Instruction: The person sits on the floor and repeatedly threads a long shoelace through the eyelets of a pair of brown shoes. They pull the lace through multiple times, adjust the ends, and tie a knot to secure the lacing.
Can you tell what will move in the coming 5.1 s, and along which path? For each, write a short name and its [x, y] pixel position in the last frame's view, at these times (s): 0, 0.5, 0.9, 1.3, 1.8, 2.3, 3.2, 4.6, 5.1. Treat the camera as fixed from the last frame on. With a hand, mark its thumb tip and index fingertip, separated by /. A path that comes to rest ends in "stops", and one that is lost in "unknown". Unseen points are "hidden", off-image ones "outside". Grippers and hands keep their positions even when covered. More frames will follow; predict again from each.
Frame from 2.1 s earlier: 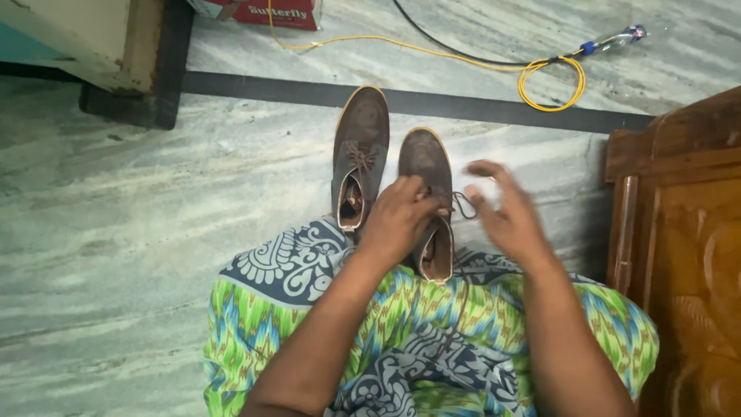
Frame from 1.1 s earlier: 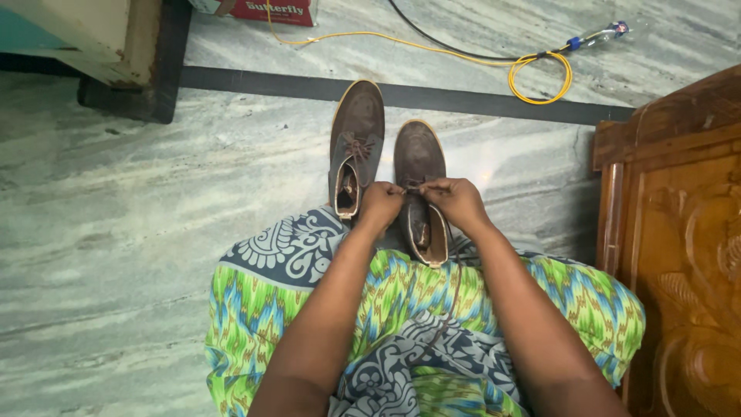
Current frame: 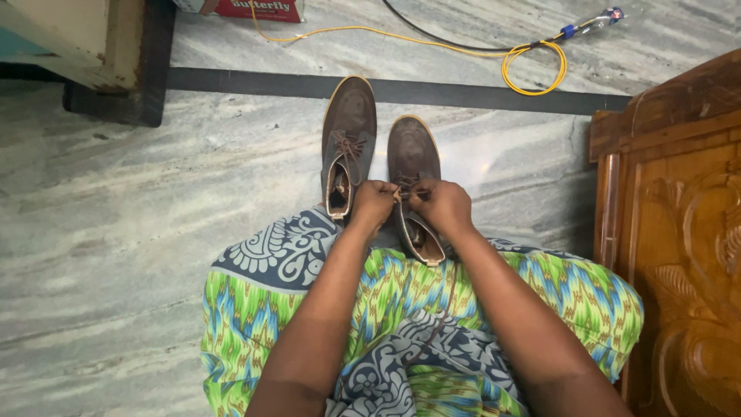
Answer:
long brown shoelace: [409, 189] [410, 190] [404, 188] [364, 188] [275, 209] [359, 200] [415, 199] stops
left hand: [394, 194]/[399, 190] [395, 195]/[399, 191] [391, 179]/[390, 182] [239, 140]/[264, 143] outside/[18, 221] [331, 159]/[331, 151] [423, 200]/[425, 197] [419, 198]/[420, 186] [417, 198]/[417, 185]
right hand: [411, 198]/[415, 191] [406, 200]/[412, 191] [408, 201]/[416, 180] [412, 221]/[409, 178] [439, 206]/[438, 194] [447, 208]/[438, 200] [446, 213]/[442, 202] [428, 205]/[435, 203] [433, 198]/[434, 207]

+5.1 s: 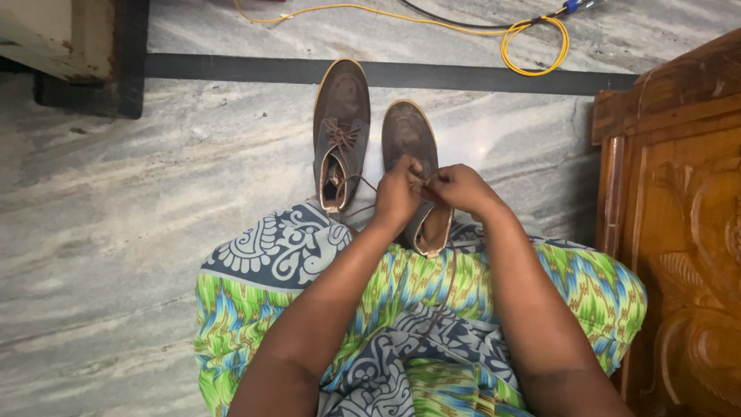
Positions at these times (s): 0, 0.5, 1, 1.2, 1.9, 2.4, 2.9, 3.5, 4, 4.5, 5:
brown ankle shoe: [413, 175] [414, 174] [426, 178] [426, 168] [424, 168] [424, 168] [430, 164] [430, 164] [430, 164] [430, 164] [424, 165]
long brown shoelace: [419, 182] [433, 181] [497, 205] [487, 224] [453, 240] [457, 207] [468, 216] [475, 189] [485, 211] [478, 214] [451, 224]
left hand: [417, 182]/[416, 169] [423, 189]/[422, 170] [438, 201]/[425, 169] [442, 210]/[423, 172] [415, 223]/[442, 196] [411, 223]/[439, 188] [439, 232]/[454, 219] [468, 287]/[473, 277] [502, 292]/[497, 247] [464, 258]/[467, 260] [411, 240]/[443, 213]
right hand: [432, 182]/[434, 191] [444, 173]/[440, 178] outside/[731, 287] outside/[733, 393] [465, 248]/[461, 239] [466, 222]/[469, 215] [482, 210]/[474, 210] [533, 172]/[505, 170] [559, 195]/[509, 197] [515, 188]/[498, 201] [445, 230]/[441, 200]

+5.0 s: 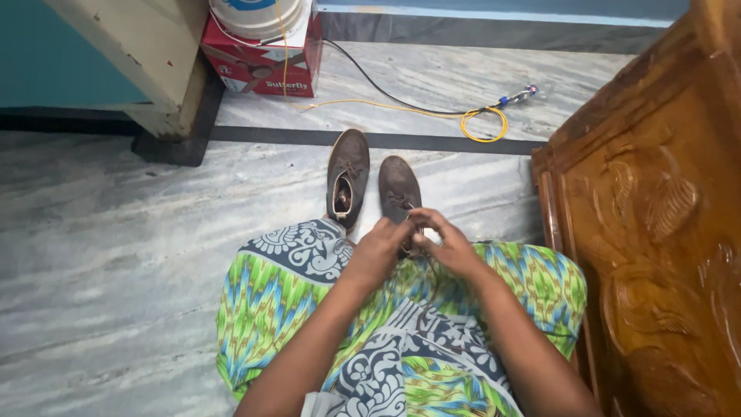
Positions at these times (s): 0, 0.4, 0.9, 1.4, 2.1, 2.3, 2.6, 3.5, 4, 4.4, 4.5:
long brown shoelace: [421, 237] [426, 241] [401, 215] [391, 212] [389, 210] [389, 211] [388, 215] [324, 190] [380, 201] [396, 210] [398, 210]
left hand: [392, 247]/[413, 222] [401, 213]/[390, 199] [390, 230]/[387, 212] [380, 232]/[386, 215] [383, 223]/[385, 217] [380, 215]/[384, 213] [384, 218]/[385, 219] [245, 160]/[231, 151] [394, 194]/[395, 190] [402, 214]/[400, 213] [401, 214]/[400, 214]
right hand: [418, 243]/[413, 220] [424, 201]/[423, 203] [400, 206]/[395, 204] [394, 216]/[395, 212] [389, 215]/[393, 211] [389, 215]/[392, 211] [390, 215]/[392, 208] [404, 218]/[411, 199] [417, 215]/[418, 217] stops

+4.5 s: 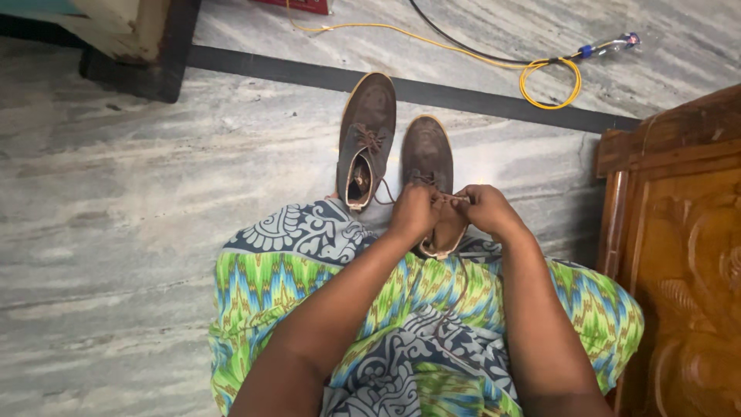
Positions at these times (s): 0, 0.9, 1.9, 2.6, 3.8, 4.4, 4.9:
brown ankle shoe: [431, 185] [430, 184] [450, 191] [451, 195] [438, 186] [436, 179] [432, 170]
long brown shoelace: [435, 195] [437, 195] [473, 284] [467, 282] [552, 234] [449, 180] [427, 178]
left hand: [439, 202]/[437, 199] [444, 201]/[444, 195] [430, 219]/[440, 186] [468, 282]/[476, 274] [446, 211]/[430, 187] [417, 193]/[420, 178] [434, 185]/[432, 182]
right hand: [453, 204]/[455, 205] [455, 195]/[449, 200] [490, 357]/[492, 362] [497, 267]/[489, 255] [675, 233]/[666, 234] [455, 175]/[458, 170] [438, 184]/[443, 174]

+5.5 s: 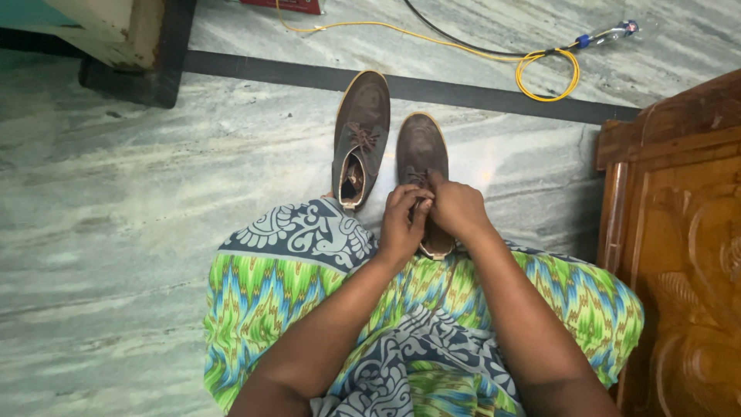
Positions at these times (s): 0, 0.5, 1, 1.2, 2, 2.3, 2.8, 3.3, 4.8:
long brown shoelace: [419, 182] [420, 181] [419, 189] [420, 189] [417, 193] [416, 199] [394, 227] [384, 263] [444, 195]
left hand: [429, 203]/[429, 196] [422, 205]/[418, 187] [408, 202]/[412, 200] [409, 203]/[411, 200] [397, 193]/[414, 198] [402, 197]/[404, 201] [276, 207]/[286, 204] [250, 293]/[260, 292] [438, 200]/[439, 184]
right hand: [427, 197]/[430, 178] [423, 186]/[422, 179] [427, 209]/[428, 200] [423, 211]/[426, 199] [420, 206]/[423, 200] [431, 216]/[430, 186] [451, 205]/[458, 178] [458, 205]/[463, 202] [459, 199]/[451, 200]

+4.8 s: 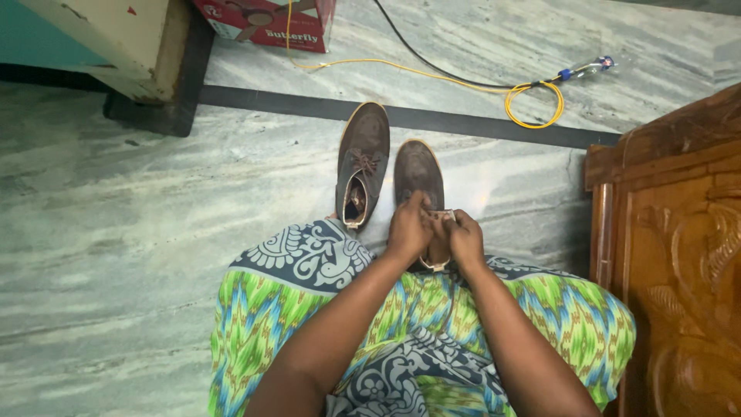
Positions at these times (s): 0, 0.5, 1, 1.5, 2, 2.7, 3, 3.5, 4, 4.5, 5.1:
brown ankle shoe: [421, 202] [421, 205] [421, 203] [423, 214] [426, 211] [425, 225] [425, 225] [425, 225] [431, 219] [418, 203] [418, 198]
long brown shoelace: [431, 213] [432, 213] [434, 213] [461, 213] [475, 252] [457, 315] [457, 299] [486, 260] [490, 238] [427, 210] [419, 204]
left hand: [425, 218]/[425, 203] [420, 218]/[425, 203] [423, 216]/[425, 202] [430, 231]/[426, 205] [415, 226]/[418, 207] [474, 294]/[483, 284] [464, 282]/[473, 275] [502, 306]/[517, 275] [434, 232]/[413, 201] [423, 227]/[418, 214] [420, 219]/[419, 211]
right hand: [446, 218]/[439, 219] [451, 208]/[439, 219] [446, 215]/[437, 215] [505, 205]/[498, 205] [589, 327]/[590, 326] [475, 362]/[472, 364] [476, 305]/[473, 283] [588, 271]/[560, 279] [577, 191]/[565, 195] [433, 212]/[436, 198] [427, 207]/[428, 197]

